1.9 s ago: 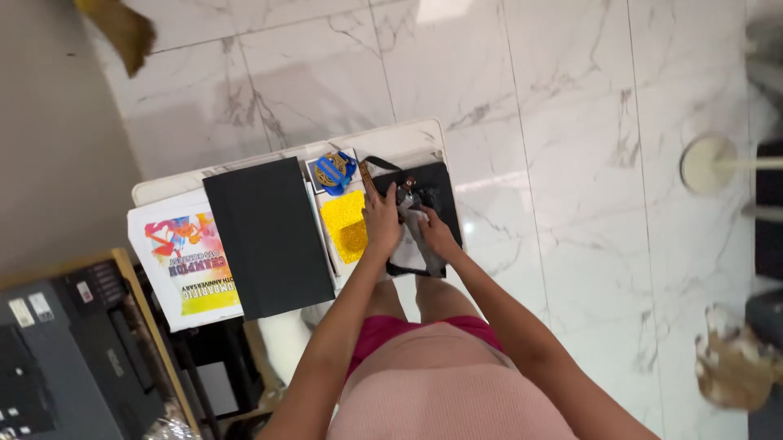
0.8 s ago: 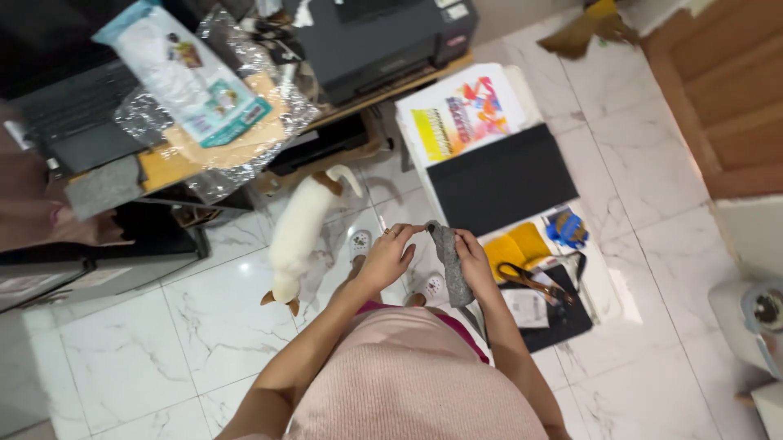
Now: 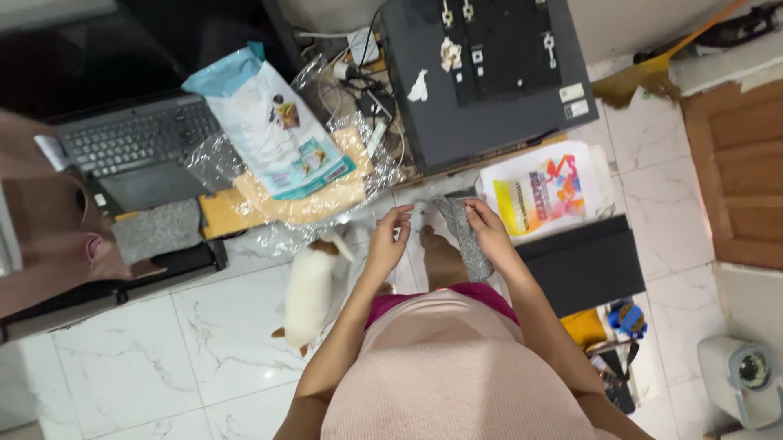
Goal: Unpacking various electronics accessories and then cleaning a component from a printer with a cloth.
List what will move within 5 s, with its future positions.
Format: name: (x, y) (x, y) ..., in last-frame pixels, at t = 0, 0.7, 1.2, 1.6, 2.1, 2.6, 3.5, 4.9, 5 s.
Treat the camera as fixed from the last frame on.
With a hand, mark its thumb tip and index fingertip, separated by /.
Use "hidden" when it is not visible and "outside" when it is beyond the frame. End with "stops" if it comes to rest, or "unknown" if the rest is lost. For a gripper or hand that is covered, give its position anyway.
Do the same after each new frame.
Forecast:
gray cleaning cloth: (464, 235) (446, 121) (458, 116) (453, 123) stops
teal and white plastic pouch: (269, 125) (269, 125) (269, 125) (269, 125) (276, 121) (293, 124) (304, 136) (342, 177) (325, 185)
white paper scrap: (418, 86) (425, 75) (440, 52) (427, 69) (334, 94) (251, 75) (268, 100) hidden hidden
crumpled white and brown paper scrap: (450, 53) (450, 53) (449, 59) (430, 76) (338, 101) (258, 82) (249, 109) hidden hidden
left hand: (407, 223)/(410, 207) (429, 85)/(426, 69) (440, 70)/(444, 49) (426, 79)/(427, 54) (250, 97)/(224, 73) (275, 139)/(275, 130) (277, 167)/(278, 152) (251, 209)/(265, 206) (238, 232)/(251, 227)
right hand: (468, 211)/(459, 205) (451, 134)/(452, 122) (467, 90)/(467, 86) (438, 67)/(434, 53) (339, 87)/(329, 91) (256, 77)/(256, 68) (295, 124)/(291, 116) (343, 190)/(327, 192) (322, 194)/(310, 196)

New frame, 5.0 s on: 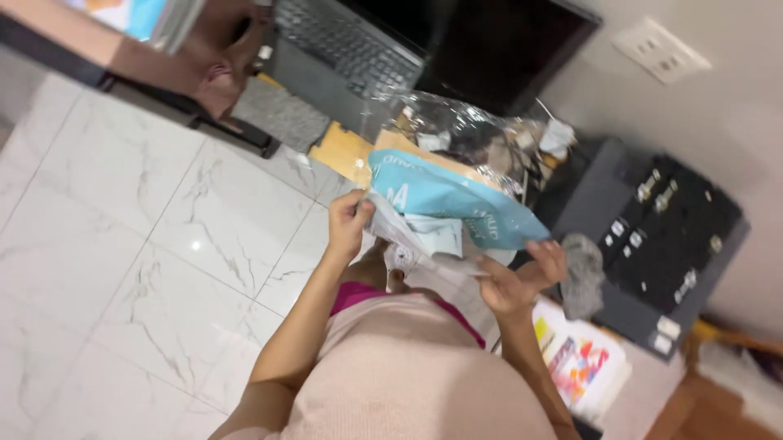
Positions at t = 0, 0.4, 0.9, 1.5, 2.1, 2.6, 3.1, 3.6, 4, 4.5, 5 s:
teal and white plastic pouch: (448, 218) (348, 222) (241, 147) (178, 43) outside outside outside outside outside stops
left hand: (372, 204)/(377, 203) (263, 243)/(282, 233) (120, 154)/(151, 141) (82, 38)/(114, 50) outside outside outside outside outside (26, 10)/outside (210, 217)/(230, 207)
right hand: (480, 258)/(477, 257) (390, 244)/(396, 208) (245, 165)/(264, 145) outside outside outside outside outside outside (52, 18)/outside (239, 234)/(261, 229)

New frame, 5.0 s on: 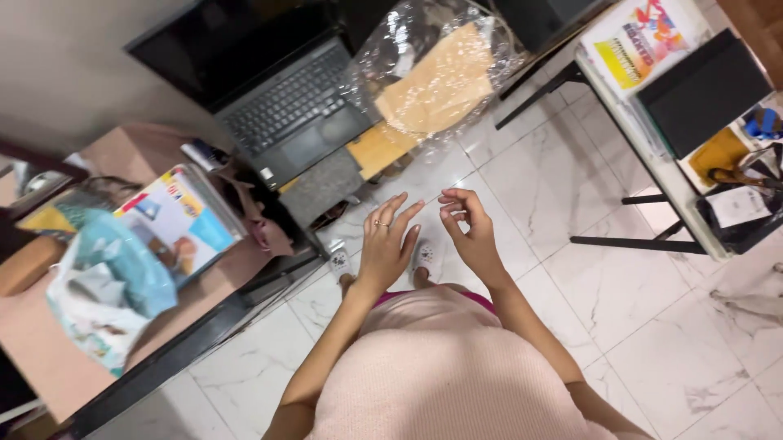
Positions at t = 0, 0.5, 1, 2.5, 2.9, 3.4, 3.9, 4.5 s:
clear plastic bag with tan sheets: (434, 79) (434, 79) (436, 84) outside (660, 5) (744, 161) outside outside
left hand: (417, 229)/(419, 203) (428, 171)/(413, 157) (399, 134)/(385, 143) (532, 51)/(553, 46) (596, 134)/(643, 132) (713, 186)/(715, 174) outside outside
right hand: (441, 213)/(445, 192) (493, 151)/(494, 134) (485, 95)/(499, 77) (548, 92)/(589, 60) (653, 107)/(669, 20) (687, 232)/(674, 223) outside outside

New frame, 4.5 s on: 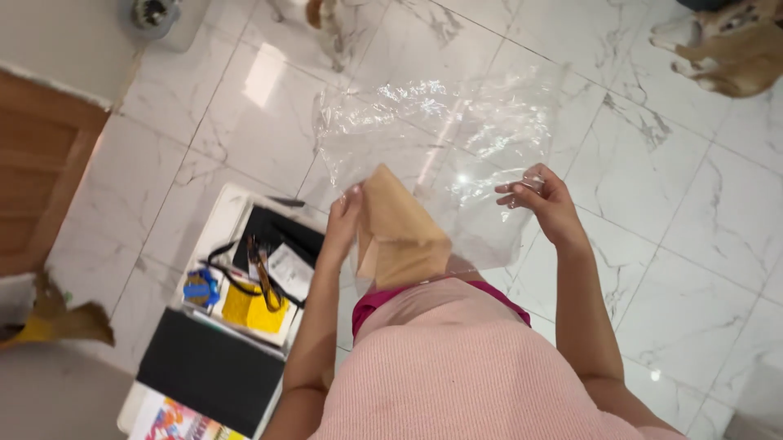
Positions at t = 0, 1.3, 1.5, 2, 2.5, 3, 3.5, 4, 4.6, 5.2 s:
clear plastic bag with tan sheets: (422, 202) outside outside outside outside outside outside outside outside outside
left hand: (363, 190)/(370, 178) outside outside outside outside outside outside outside outside outside
right hand: (516, 186)/(524, 184) outside outside outside outside outside outside outside outside outside

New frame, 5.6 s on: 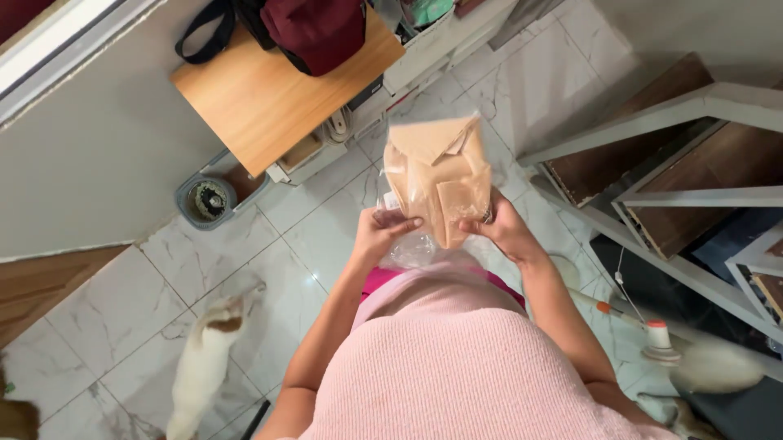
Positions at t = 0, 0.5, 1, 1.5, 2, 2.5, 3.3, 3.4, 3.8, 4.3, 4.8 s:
clear plastic bag with tan sheets: (437, 183) (447, 113) (517, 38) (501, 14) outside outside outside outside outside outside outside
left hand: (421, 227)/(418, 220) (406, 149)/(409, 138) (485, 78)/(464, 38) outside outside outside outside outside outside outside outside
right hand: (464, 210)/(466, 187) (480, 137)/(498, 124) (557, 24)/outside (525, 30)/(516, 30) outside outside outside outside outside outside outside

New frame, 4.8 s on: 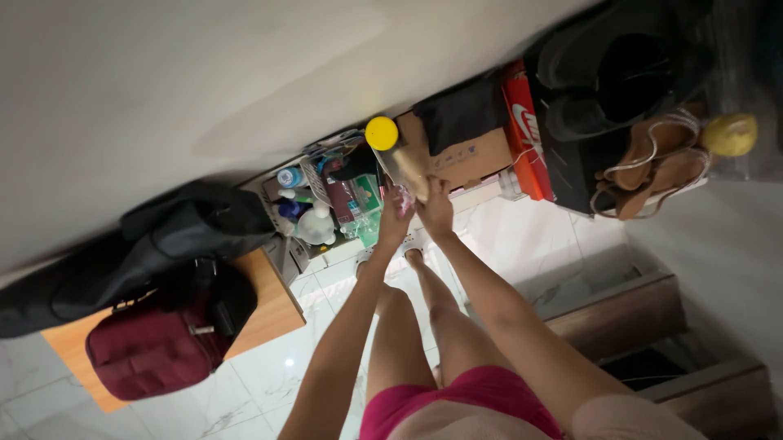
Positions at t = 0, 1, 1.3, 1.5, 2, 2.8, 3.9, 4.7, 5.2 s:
clear plastic bag with tan sheets: (410, 169) (399, 170) (394, 183) (394, 183) (394, 183) hidden hidden hidden hidden
left hand: (415, 207)/(398, 188) (394, 217)/(389, 199) (372, 266)/(360, 243) (334, 339)/(314, 317) outside outside outside outside outside
right hand: (416, 200)/(429, 176) (407, 194)/(416, 169) (394, 258)/(393, 227) (356, 329)/(338, 300) outside outside outside outside outside

